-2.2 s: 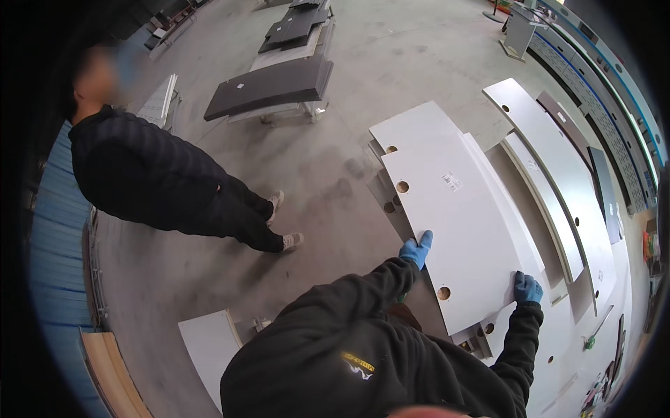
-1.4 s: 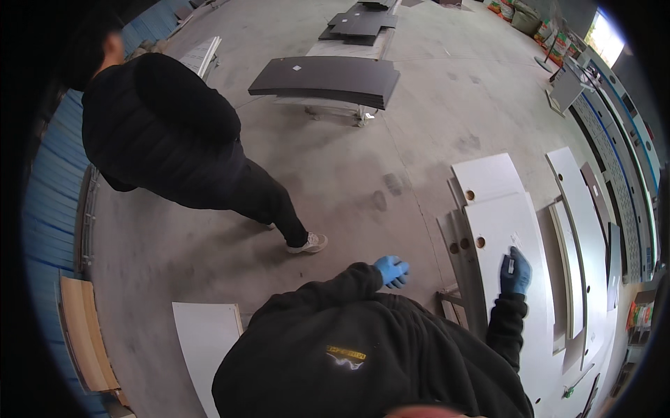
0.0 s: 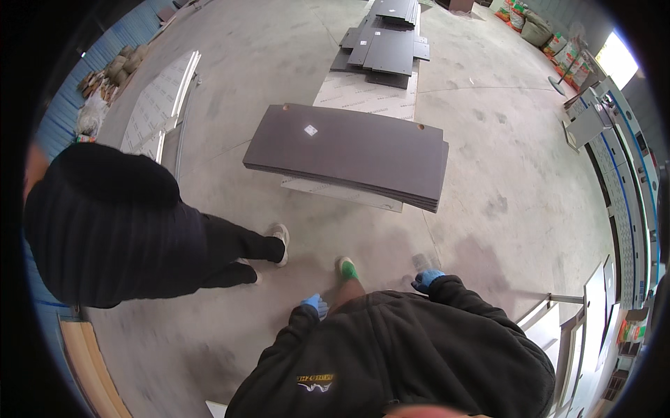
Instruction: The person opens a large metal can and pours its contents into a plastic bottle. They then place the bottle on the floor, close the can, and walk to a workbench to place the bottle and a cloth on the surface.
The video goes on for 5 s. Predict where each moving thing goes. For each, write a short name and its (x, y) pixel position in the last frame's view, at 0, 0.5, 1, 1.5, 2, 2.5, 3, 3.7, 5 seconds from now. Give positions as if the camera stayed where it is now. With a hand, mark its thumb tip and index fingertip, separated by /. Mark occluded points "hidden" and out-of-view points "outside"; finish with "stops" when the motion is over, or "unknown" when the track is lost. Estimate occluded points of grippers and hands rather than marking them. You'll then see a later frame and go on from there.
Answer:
left hand: (316, 293)/(322, 298) (290, 240)/(294, 244) (297, 259)/(303, 267) (315, 247)/(314, 252) (313, 242)/(317, 248) (324, 232)/(325, 237) (317, 253)/(321, 258) (328, 235)/(329, 240) (170, 158)/(171, 143)
right hand: (413, 282)/(418, 284) (379, 212)/(385, 204) (361, 168)/(370, 158) (372, 175)/(380, 169) (392, 217)/(401, 216) (398, 221)/(403, 219) (385, 219)/(391, 214) (401, 214)/(407, 211) (367, 212)/(368, 207)

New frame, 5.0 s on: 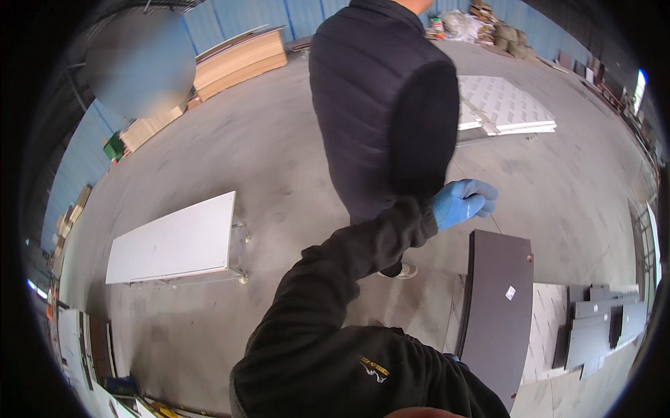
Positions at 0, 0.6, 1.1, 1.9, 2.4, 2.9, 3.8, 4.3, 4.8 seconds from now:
left hand: (482, 200)/(495, 195) (240, 74)/(220, 74) (260, 63)/(237, 64) (326, 305)/(328, 307) (333, 297)/(336, 301) (339, 304)/(341, 309) (304, 308)/(306, 311) (269, 290)/(274, 294) (236, 275)/(241, 280)
right hand: (433, 359)/(437, 359) (432, 334)/(435, 330) (435, 333)/(438, 332) (434, 333)/(437, 333) (431, 325)/(433, 326) (436, 332)/(439, 331) (400, 311)/(407, 310) (339, 265)/(347, 265) (320, 239)/(327, 239)

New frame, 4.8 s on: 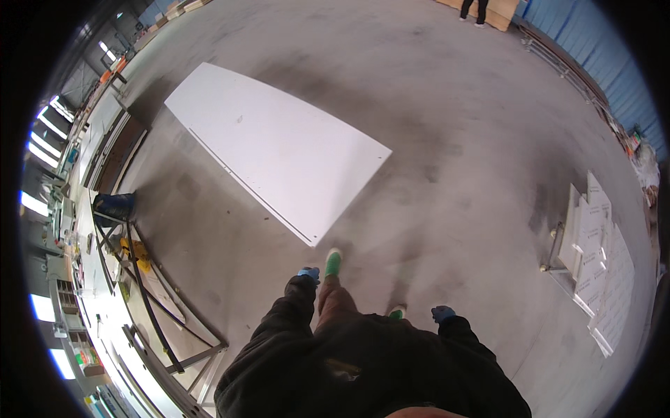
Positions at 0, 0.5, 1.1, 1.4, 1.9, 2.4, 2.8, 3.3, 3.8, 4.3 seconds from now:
wheeled cart topped with a long white panel: (267, 141) (268, 136) (273, 129) (279, 118) (283, 110) (282, 105) (281, 92) (276, 93) (280, 85) (281, 80)
left hand: (318, 267)/(318, 272) (281, 212)/(270, 218) (296, 196)/(283, 210) (311, 182)/(291, 189) (284, 160)/(267, 174) (278, 142)/(256, 154) (282, 123)/(264, 136) (281, 118)/(263, 132) (284, 125)/(261, 136) (285, 131)/(262, 140)
right hand: (429, 308)/(432, 309) (338, 217)/(355, 219) (353, 187)/(362, 195) (349, 190)/(363, 195) (363, 172)/(366, 172) (375, 134)/(381, 142) (374, 109)/(379, 119) (376, 104)/(378, 109) (385, 129)/(389, 136) (383, 160)/(386, 172)

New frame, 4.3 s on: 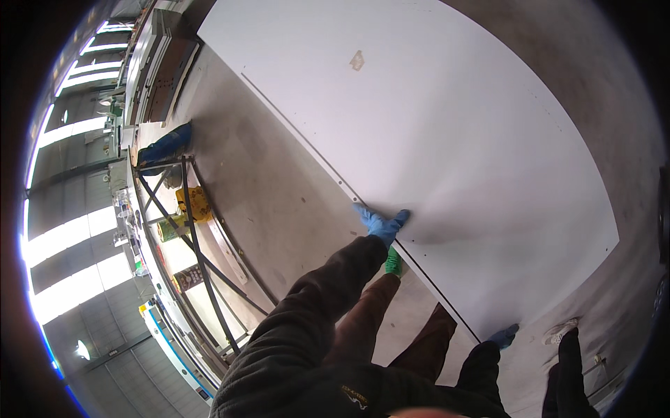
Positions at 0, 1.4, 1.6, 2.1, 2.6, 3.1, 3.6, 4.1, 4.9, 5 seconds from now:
wheeled cart topped with a long white panel: (429, 120) (510, 55) (489, 41) outside stops
left hand: (406, 212)/(355, 205) (320, 314)/(314, 311) (327, 356)/(326, 359) (291, 323)/(297, 316) (332, 376)/(341, 375) (336, 402)/(343, 399) outside/(333, 415) outside outside outside/(243, 416)
right hand: (517, 324)/(511, 324) (574, 260)/(576, 269) (562, 259)/(581, 258) (374, 246)/(385, 244) (257, 276)/(264, 265) (264, 378)/(269, 374) outside outside outside outside

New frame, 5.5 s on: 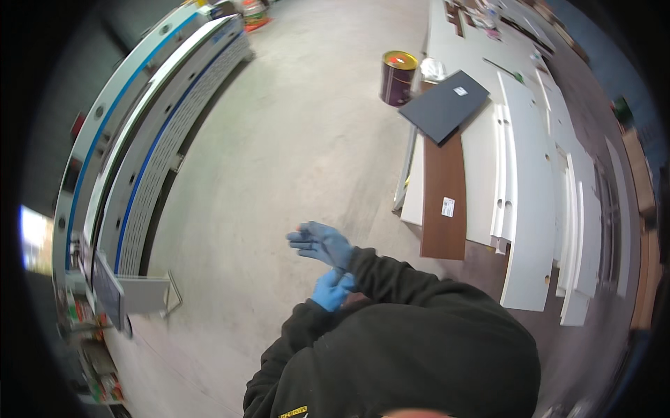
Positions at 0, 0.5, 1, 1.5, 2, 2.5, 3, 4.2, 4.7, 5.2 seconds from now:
clear plastic bottle with green label: hidden (530, 62) (530, 62) (530, 62) (530, 62) (530, 62) (523, 65) outside (412, 1) outside
small white bottle cap: hidden (538, 53) (538, 53) (538, 53) (538, 53) hidden hidden outside outside outside
left hand: (350, 277)/(350, 277) (319, 138)/(323, 140) (371, 58)/(372, 61) (397, 42)/(398, 45) (447, 37)/(448, 34) (450, 32)/(452, 28) (448, 37)/(449, 34) outside (407, 4)/outside outside
right hand: (307, 222)/(296, 229) (325, 93)/(321, 98) (422, 75)/(422, 78) (440, 71)/(440, 75) (497, 43)/(503, 47) (535, 63)/(544, 61) (531, 65)/(537, 65) outside/(430, 0) outside/(431, 4) outside

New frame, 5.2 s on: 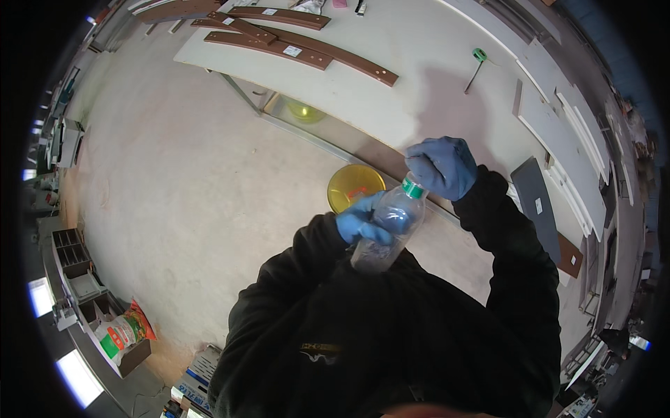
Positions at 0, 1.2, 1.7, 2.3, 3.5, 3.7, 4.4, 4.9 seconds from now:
clear plastic bottle with green label: (388, 226) (422, 142) (327, 200) (310, 252) (323, 253) (324, 255) (328, 253) (328, 251)
small white bottle cap: (421, 173) (442, 122) (454, 138) hidden (449, 139) stops
left hand: (386, 242)/(410, 203) (429, 139)/(413, 125) (352, 200)/(317, 191) (326, 248)/(297, 246) (335, 252)/(308, 249) (336, 254)/(312, 251) (339, 253)/(315, 248) (340, 250)/(314, 246)
right hand: (416, 162)/(415, 159) (450, 122)/(444, 112) (456, 134)/(456, 126) (412, 139)/(415, 126) (361, 214)/(367, 205) stops

